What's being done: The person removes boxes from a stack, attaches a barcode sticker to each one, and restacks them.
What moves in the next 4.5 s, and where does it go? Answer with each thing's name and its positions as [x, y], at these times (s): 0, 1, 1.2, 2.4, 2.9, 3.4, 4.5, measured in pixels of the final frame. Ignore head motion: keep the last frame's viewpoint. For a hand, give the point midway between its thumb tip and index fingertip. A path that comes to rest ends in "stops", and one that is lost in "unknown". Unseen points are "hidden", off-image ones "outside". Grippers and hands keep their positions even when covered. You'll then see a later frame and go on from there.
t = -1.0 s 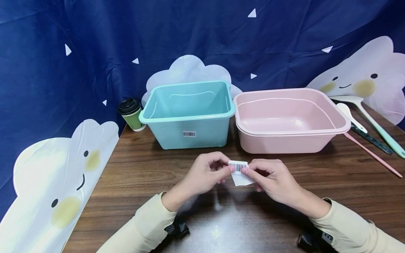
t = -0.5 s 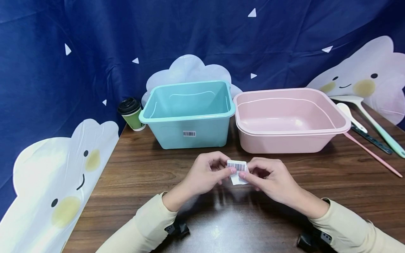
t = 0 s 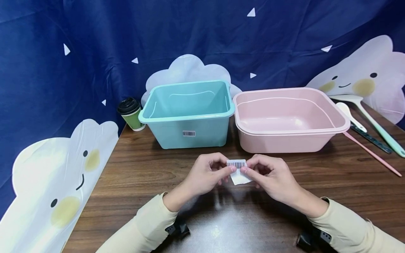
white barcode sticker: [237, 164] [236, 165] [237, 166] [239, 169] [240, 170] [241, 169] [252, 155]
white sticker backing paper: [240, 176] [240, 179] [241, 180] [240, 184] [242, 185] [242, 185] [235, 194]
left hand: [238, 171] [237, 174] [238, 175] [240, 177] [243, 176] [243, 177] [241, 184]
right hand: [248, 171] [248, 167] [248, 165] [247, 163] [248, 164] [251, 163] [262, 152]

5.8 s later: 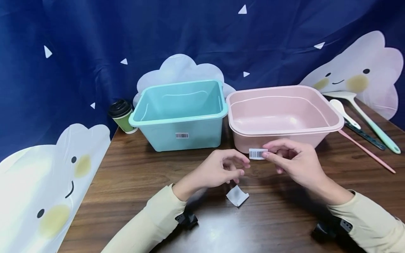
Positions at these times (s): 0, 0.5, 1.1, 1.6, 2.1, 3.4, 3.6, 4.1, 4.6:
white barcode sticker: [258, 154] [273, 152] [281, 146] [284, 144] [285, 145] [286, 144] [287, 145] [290, 143] [292, 142]
left hand: [251, 169] [266, 167] [277, 160] [279, 157] [280, 156] [286, 155] [287, 155] [291, 155] [293, 154]
right hand: [268, 153] [284, 150] [293, 144] [294, 144] [295, 144] [298, 143] [300, 142] [302, 142] [303, 141]

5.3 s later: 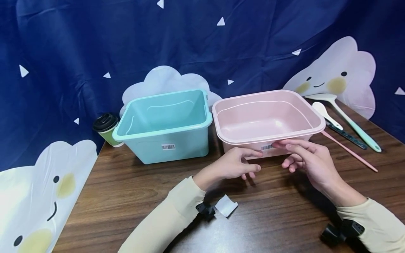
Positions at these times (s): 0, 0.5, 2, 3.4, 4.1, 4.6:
left hand: [266, 163] [235, 171] [212, 174] [214, 177] [221, 157] [223, 138]
right hand: [286, 144] [268, 162] [236, 209] [237, 202] [241, 188] [266, 146]

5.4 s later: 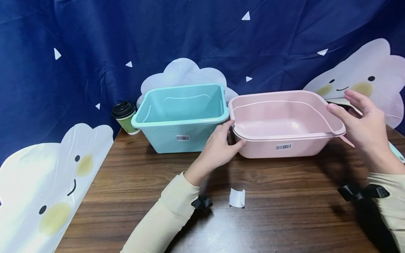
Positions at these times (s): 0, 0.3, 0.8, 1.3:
right hand: [339, 99] [340, 103] [330, 107] [328, 109]

